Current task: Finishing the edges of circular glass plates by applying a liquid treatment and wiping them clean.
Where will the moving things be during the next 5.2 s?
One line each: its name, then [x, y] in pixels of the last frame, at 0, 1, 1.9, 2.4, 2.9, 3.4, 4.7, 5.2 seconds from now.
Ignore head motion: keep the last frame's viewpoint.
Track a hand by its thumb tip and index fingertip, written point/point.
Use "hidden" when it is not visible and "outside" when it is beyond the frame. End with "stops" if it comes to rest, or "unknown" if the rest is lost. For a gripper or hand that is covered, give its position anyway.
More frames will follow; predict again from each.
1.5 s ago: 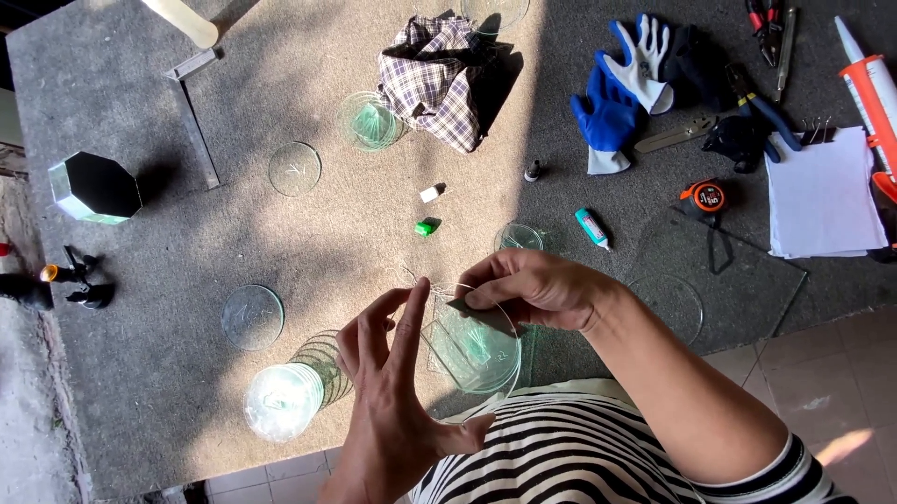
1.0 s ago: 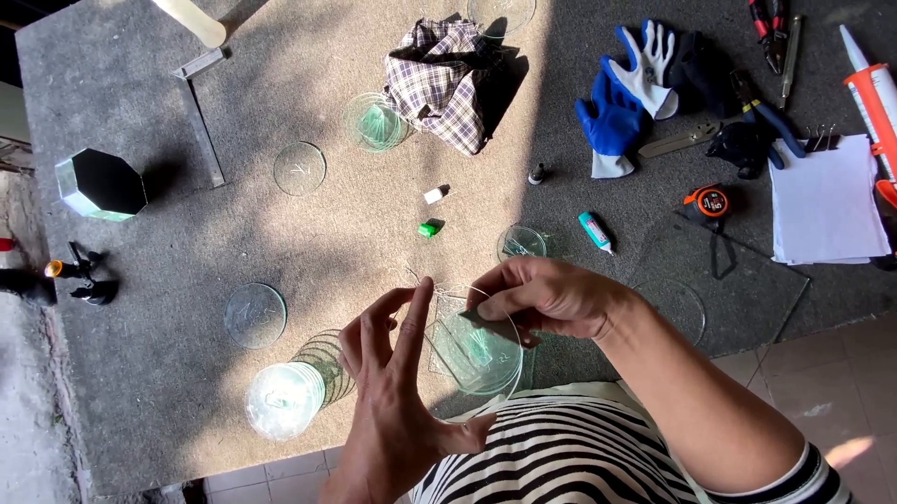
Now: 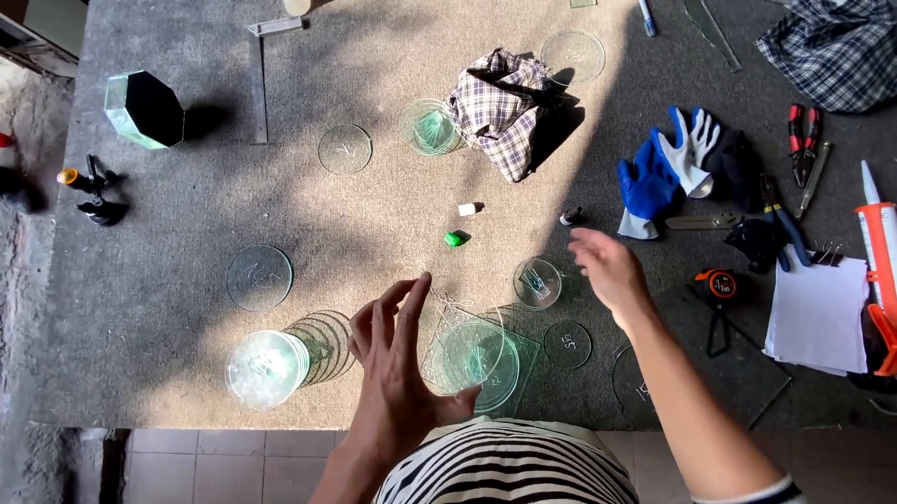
round glass plate with small glass block: [461, 336] [491, 320] [495, 359] [510, 344] [563, 342] [501, 350] [365, 297] [365, 297]
thin metal blade: [565, 265] [583, 268] [583, 268] [583, 268] [583, 268] [583, 268] [490, 350] [484, 340]
left hand: [486, 390]/[427, 280] [352, 351]/[379, 314] [441, 373]/[446, 360] [459, 401]/[459, 366] [482, 429]/[486, 382] [470, 383]/[475, 363] [458, 396]/[428, 336] [470, 414]/[443, 339]
right hand: [579, 256]/[570, 239] [532, 329]/[513, 318] [533, 359]/[526, 351] [547, 349]/[541, 341] [598, 354]/[593, 347] [538, 358]/[533, 349] [499, 354]/[492, 346] [487, 350]/[485, 349]

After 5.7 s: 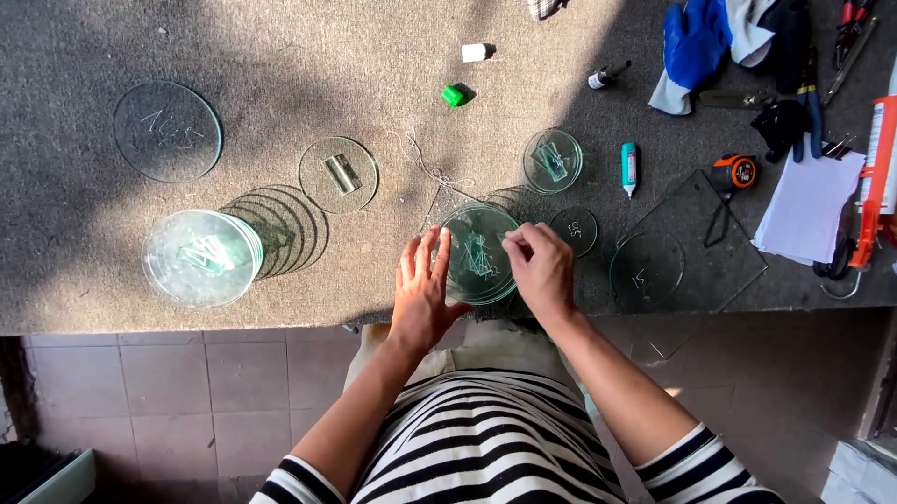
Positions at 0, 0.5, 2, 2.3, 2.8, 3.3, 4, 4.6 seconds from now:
thin metal blade: [505, 238] [494, 256] [476, 263] [477, 255] [492, 230] [493, 226] [570, 266] [609, 215]
left hand: [470, 315]/[443, 232] [470, 314]/[442, 232] [471, 312]/[444, 233] [471, 314]/[443, 235] [472, 312]/[444, 233] [471, 312]/[445, 233] [498, 358]/[503, 291] [397, 245]/[356, 204]
right hand: [501, 253]/[501, 254] [496, 263]/[499, 264] [486, 256]/[487, 263] [481, 258]/[482, 261] [486, 242]/[487, 250] [486, 243]/[488, 250] [571, 269]/[570, 269] [619, 208]/[617, 203]

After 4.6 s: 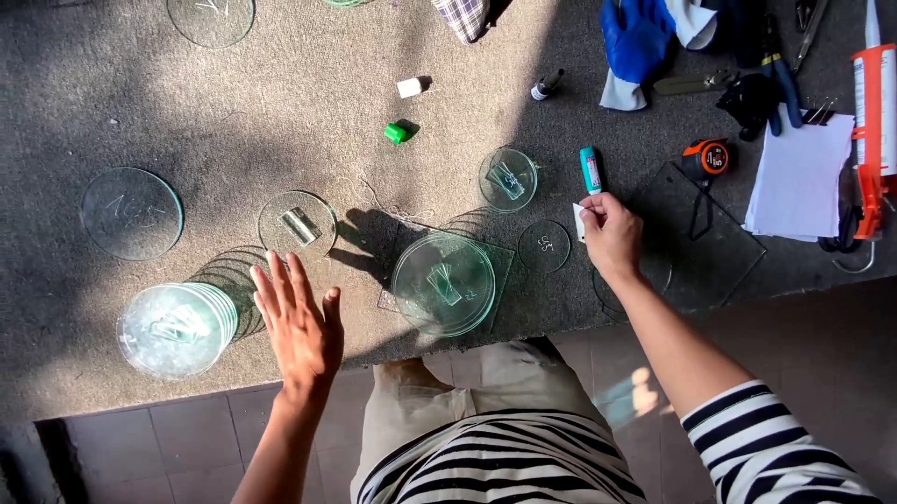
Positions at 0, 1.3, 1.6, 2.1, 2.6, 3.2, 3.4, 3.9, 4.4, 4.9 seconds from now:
round glass plate with small glass block: [297, 228] [298, 233] [342, 287] [428, 331] [451, 324] [447, 320] [451, 315] [466, 306] [505, 333] [555, 358]
left hand: [349, 286]/[305, 251] [332, 263]/[256, 191] [373, 321]/[300, 240] [458, 385]/[375, 281] [475, 369]/[432, 289] [453, 353]/[419, 277] [463, 365]/[386, 249] [514, 352]/[405, 217] [575, 436]/[448, 252] [604, 472]/[543, 303]
right hand: [588, 213]/[584, 208] [578, 273]/[570, 270] [504, 285]/[494, 300] [475, 338]/[450, 330] [499, 340]/[471, 329] [495, 336]/[468, 327] [499, 331]/[473, 320] [510, 325]/[476, 309] [497, 337]/[444, 339] [511, 363]/[473, 348]

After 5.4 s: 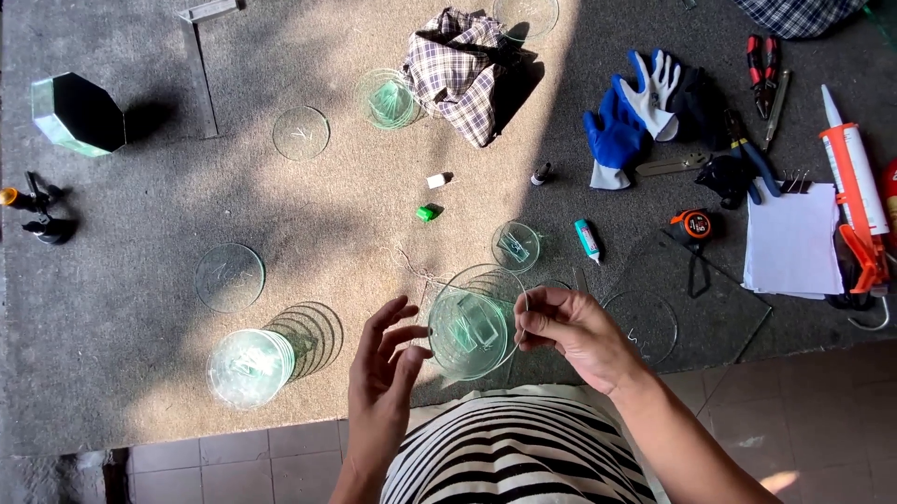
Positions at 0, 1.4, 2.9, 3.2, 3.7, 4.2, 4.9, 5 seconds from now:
round glass plate with small glass block: [481, 319] [461, 328] stops
left hand: [421, 352]/[409, 298] [432, 351]/[428, 337] [405, 355]/[405, 343] [414, 363]/[413, 352] [428, 360]/[424, 343] stops
right hand: [523, 323]/[517, 317] [496, 331]/[490, 321] [508, 318]/[501, 313] [503, 321]/[496, 316] [498, 324]/[491, 322] stops

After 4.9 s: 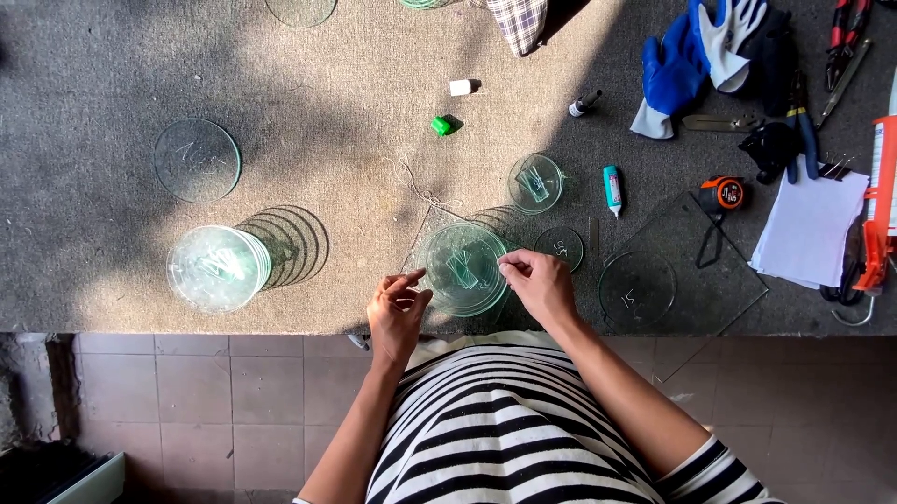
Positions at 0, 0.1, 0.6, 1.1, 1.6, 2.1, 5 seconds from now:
left hand: [430, 292]/[423, 270] [431, 292]/[423, 270] [431, 293]/[423, 270] [411, 288]/[408, 268] [426, 289]/[421, 270] [436, 293]/[425, 271] [424, 369]/[418, 338]
right hand: [507, 269]/[501, 265] [507, 269]/[501, 265] [507, 270]/[501, 266] [510, 267]/[504, 264] [521, 261]/[514, 258] [509, 269]/[504, 265] outside

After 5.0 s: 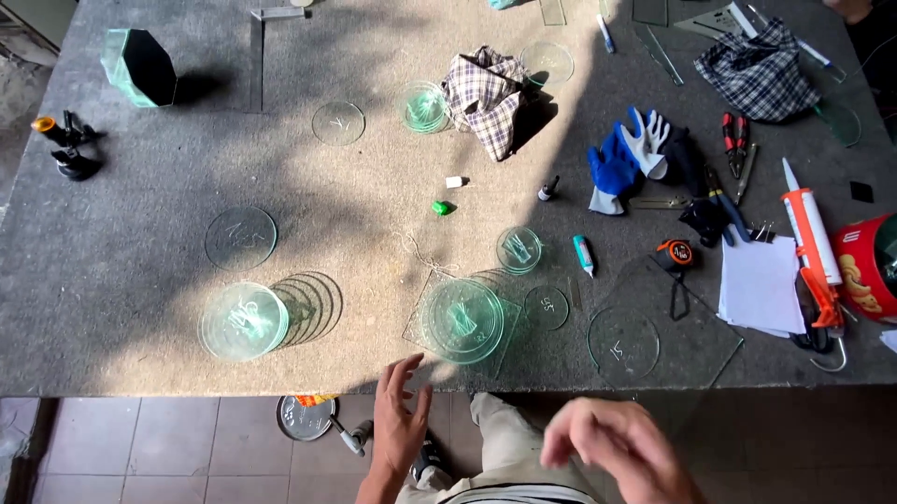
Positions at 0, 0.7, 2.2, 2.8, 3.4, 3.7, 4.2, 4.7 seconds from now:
round glass plate with small glass block: [462, 319] [462, 319] [467, 310] [358, 325] stops
small dark bottle with white label: [545, 193] [545, 193] [572, 253] [523, 321] [494, 348] [491, 346] [498, 327] [490, 319]
black bottle cap: [554, 182] [554, 182] [560, 253] [512, 299] [465, 335] [461, 343] [421, 331] [415, 348]
left hand: [427, 383]/[422, 356] [407, 339]/[403, 321] [489, 346]/[458, 270] [385, 332]/[324, 294] [465, 338]/[459, 339] [451, 329]/[442, 369] [411, 325]/[417, 359] [403, 346]/[409, 370]
right hand: [572, 425]/[571, 462] [587, 240]/[584, 242] [556, 259]/[564, 247] [520, 323]/[517, 307] [491, 344]/[481, 336] [489, 348]/[478, 331] [496, 336]/[496, 320] [486, 323]/[491, 316]

